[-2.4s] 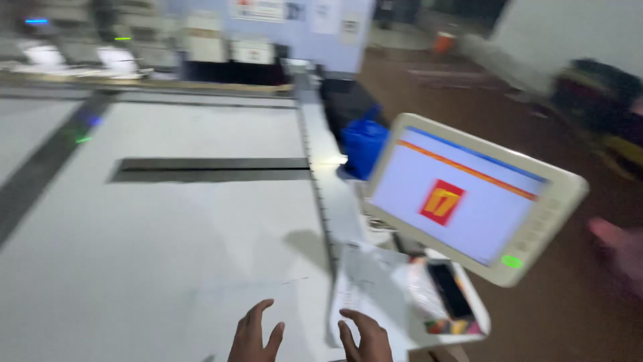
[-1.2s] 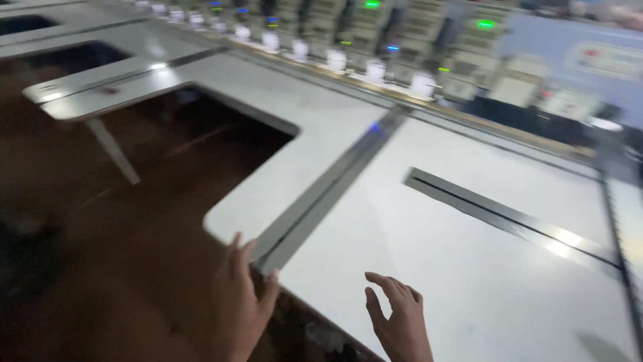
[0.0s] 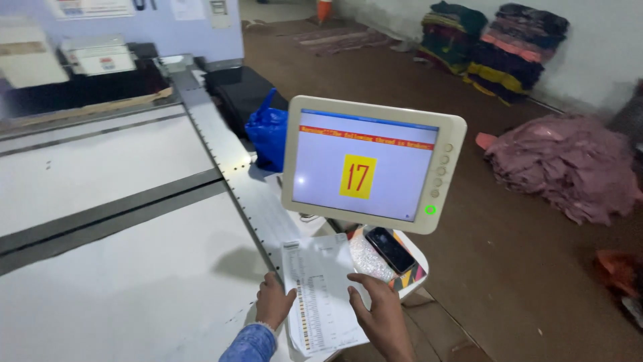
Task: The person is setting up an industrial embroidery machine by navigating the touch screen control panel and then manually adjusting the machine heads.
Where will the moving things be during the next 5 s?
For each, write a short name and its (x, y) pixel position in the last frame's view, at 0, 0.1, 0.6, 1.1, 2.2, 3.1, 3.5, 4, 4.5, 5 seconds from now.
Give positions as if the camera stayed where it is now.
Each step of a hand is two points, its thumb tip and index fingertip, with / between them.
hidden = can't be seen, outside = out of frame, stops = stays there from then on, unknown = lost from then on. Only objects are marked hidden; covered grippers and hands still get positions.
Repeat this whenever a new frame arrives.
white printed production worksheet: (325, 294) (324, 292) (288, 274) (263, 238) (267, 222) (243, 209) (247, 212) (261, 213) (265, 214) (237, 218)
left hand: (294, 289)/(273, 276) (299, 288)/(278, 277) (266, 261)/(266, 262) (225, 239)/(231, 236) (243, 238)/(245, 233) (231, 245)/(231, 240) (234, 245)/(236, 239) (246, 241)/(249, 237) (249, 245)/(251, 239) (223, 251)/(221, 244)
right hand: (350, 289)/(347, 277) (352, 284)/(350, 273) (343, 275)/(342, 268) (303, 250)/(300, 258) (319, 236)/(313, 231) (324, 234)/(329, 204) (310, 228)/(315, 214) (303, 235)/(300, 242) (306, 232)/(303, 239) (319, 232)/(321, 216)

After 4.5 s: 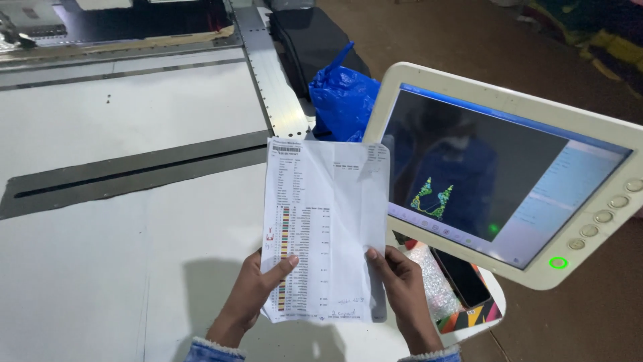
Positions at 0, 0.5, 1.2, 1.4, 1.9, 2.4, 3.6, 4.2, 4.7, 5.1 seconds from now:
white printed production worksheet: (325, 229) (289, 227) (283, 225) (284, 222) (290, 219) (295, 221) (273, 214) (276, 215) (282, 210) (282, 209)
left hand: (297, 258)/(301, 245) (265, 251)/(264, 238) (263, 254)/(261, 242) (262, 253)/(259, 239) (269, 250)/(268, 236) (277, 256)/(275, 243) (264, 248)/(262, 236) (265, 249)/(263, 238) (263, 245)/(262, 230) (264, 244)/(262, 228)
right hand: (370, 251)/(363, 254) (387, 255)/(391, 230) (380, 261)/(404, 219) (376, 264)/(404, 220) (392, 264)/(416, 223) (450, 292)/(479, 258) (387, 259)/(403, 220) (384, 262)/(402, 221) (388, 260)/(402, 220) (391, 259)/(403, 220)

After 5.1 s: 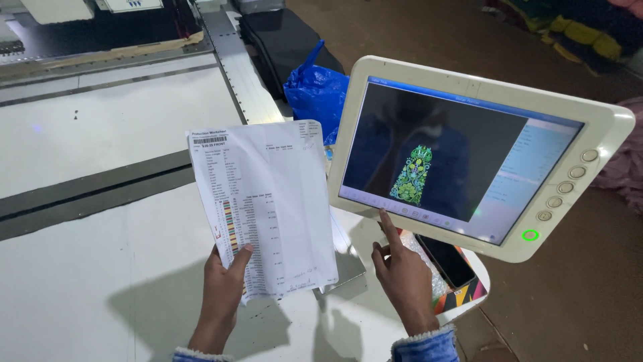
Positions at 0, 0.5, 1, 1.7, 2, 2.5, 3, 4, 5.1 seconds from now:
white printed production worksheet: (265, 210) (266, 205) (261, 206) (255, 207) (252, 206) (255, 206) (254, 207) (260, 205) (295, 209)
left hand: (249, 247)/(247, 231) (253, 244)/(250, 230) (249, 244)/(247, 233) (244, 243)/(241, 232) (241, 244)/(239, 233) (244, 245)/(241, 234) (245, 245)/(239, 232) (248, 243)/(244, 232) (281, 252)/(276, 236)
right hand: (377, 250)/(385, 210) (379, 250)/(384, 210) (379, 249)/(384, 210) (381, 245)/(390, 208) (383, 247)/(388, 209) (381, 251)/(388, 210) (378, 250)/(387, 206) (392, 247)/(399, 212) (470, 275)/(487, 241)

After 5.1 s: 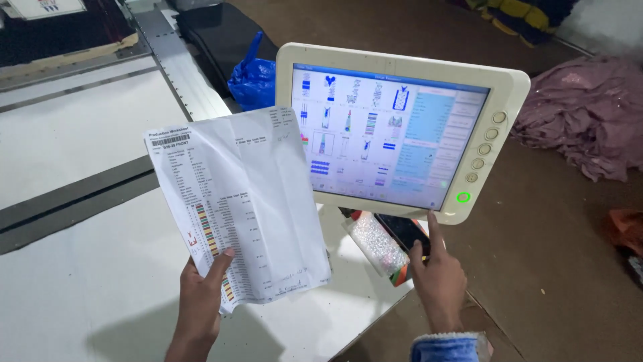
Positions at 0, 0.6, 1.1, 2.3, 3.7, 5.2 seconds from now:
white printed production worksheet: (241, 206) (220, 225) (214, 203) (208, 209) (219, 215) (220, 211)
left hand: (231, 251)/(227, 236) (213, 270)/(207, 255) (205, 246)/(203, 231) (202, 249)/(199, 240) (207, 252)/(208, 244) (214, 248)/(209, 241)
right hand: (419, 244)/(431, 210) (413, 248)/(433, 211) (410, 245)/(435, 210) (382, 235)/(397, 203) (325, 237)/(347, 200) (407, 236)/(418, 210)

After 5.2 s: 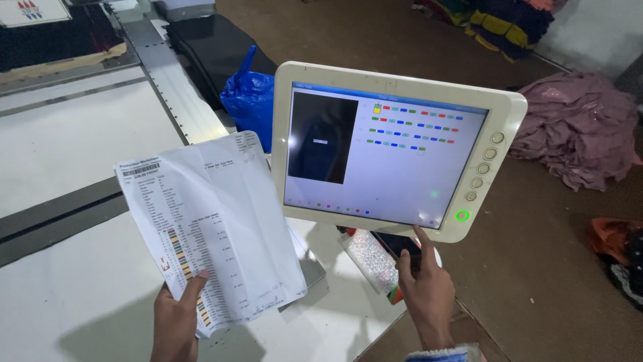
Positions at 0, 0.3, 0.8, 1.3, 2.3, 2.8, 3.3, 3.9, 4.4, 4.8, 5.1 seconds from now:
white printed production worksheet: (213, 231) (207, 230) (206, 230) (199, 232) (194, 233) (196, 234) (220, 238) (246, 243) (240, 250) (205, 254) (199, 249)
left hand: (206, 272)/(200, 263) (201, 271)/(195, 259) (198, 270)/(194, 259) (193, 272)/(189, 263) (186, 273)/(184, 262) (188, 275)/(186, 265) (204, 278)/(204, 265) (233, 292)/(230, 277) (227, 294)/(222, 282) (195, 299)/(190, 286) (190, 296)/(185, 285)
right hand: (406, 255)/(416, 228) (420, 252)/(437, 223) (377, 259)/(415, 229) (350, 255)/(362, 225) (320, 254)/(327, 225) (334, 244)/(342, 210) (318, 254)/(315, 244) (301, 261)/(298, 263) (291, 265)/(291, 266) (293, 249)/(292, 221) (290, 235)/(292, 201)

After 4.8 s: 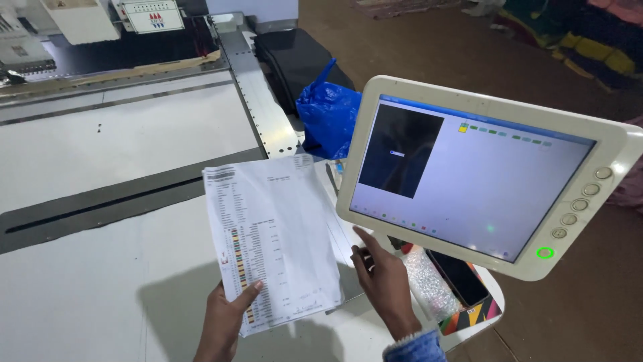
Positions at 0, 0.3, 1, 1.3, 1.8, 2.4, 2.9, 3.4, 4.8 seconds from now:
white printed production worksheet: (273, 243) (268, 238) (290, 236) (289, 230) (272, 228) (284, 231) (289, 227) (291, 222) (276, 218)
left hand: (261, 283)/(256, 270) (256, 279)/(252, 269) (274, 283)/(275, 269) (279, 282)/(275, 266) (265, 278)/(262, 264) (272, 281)/(268, 267) (274, 277)/(274, 264) (279, 281)/(276, 267) (273, 277)/(269, 263)
right hand: (354, 254)/(356, 227) (352, 241)/(358, 208) (340, 270)/(345, 286) (342, 268)/(347, 284) (366, 255)/(385, 222) (338, 264)/(326, 266) (338, 265)/(334, 271) (334, 263)/(330, 270) (333, 261)/(330, 272)

